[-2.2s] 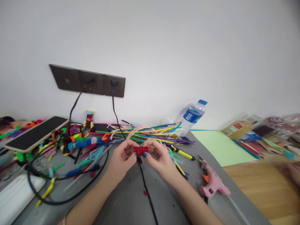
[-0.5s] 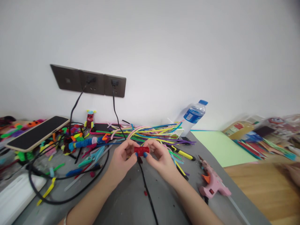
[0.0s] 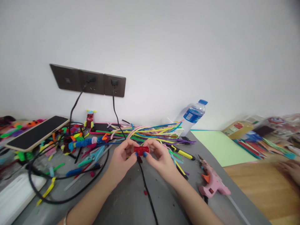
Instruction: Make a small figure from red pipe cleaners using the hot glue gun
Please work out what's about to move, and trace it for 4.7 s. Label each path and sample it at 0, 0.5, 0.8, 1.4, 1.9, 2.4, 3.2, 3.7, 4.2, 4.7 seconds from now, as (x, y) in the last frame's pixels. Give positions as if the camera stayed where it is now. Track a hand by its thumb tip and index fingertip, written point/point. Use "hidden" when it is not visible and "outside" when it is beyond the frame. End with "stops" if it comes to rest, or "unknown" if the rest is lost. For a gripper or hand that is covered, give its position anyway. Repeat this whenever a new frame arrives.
red pipe cleaner figure: (142, 151) (141, 151) (142, 151) (141, 150) (143, 147) (141, 147) (137, 149) (103, 125) (115, 131) (129, 142)
left hand: (138, 155)/(138, 148) (138, 155)/(138, 149) (138, 155)/(138, 149) (139, 153)/(139, 146) (141, 153)/(141, 143) (140, 152)/(137, 145) (139, 154)/(138, 147) (109, 126)/(103, 126) (120, 137)/(112, 131) (126, 147)/(131, 139)
right hand: (146, 155)/(144, 151) (146, 154)/(144, 151) (146, 154)/(144, 151) (144, 153)/(144, 149) (146, 149)/(145, 145) (143, 152)/(142, 150) (142, 153)/(142, 148) (144, 153)/(136, 154) (136, 167)/(129, 169) (134, 168)/(130, 168)

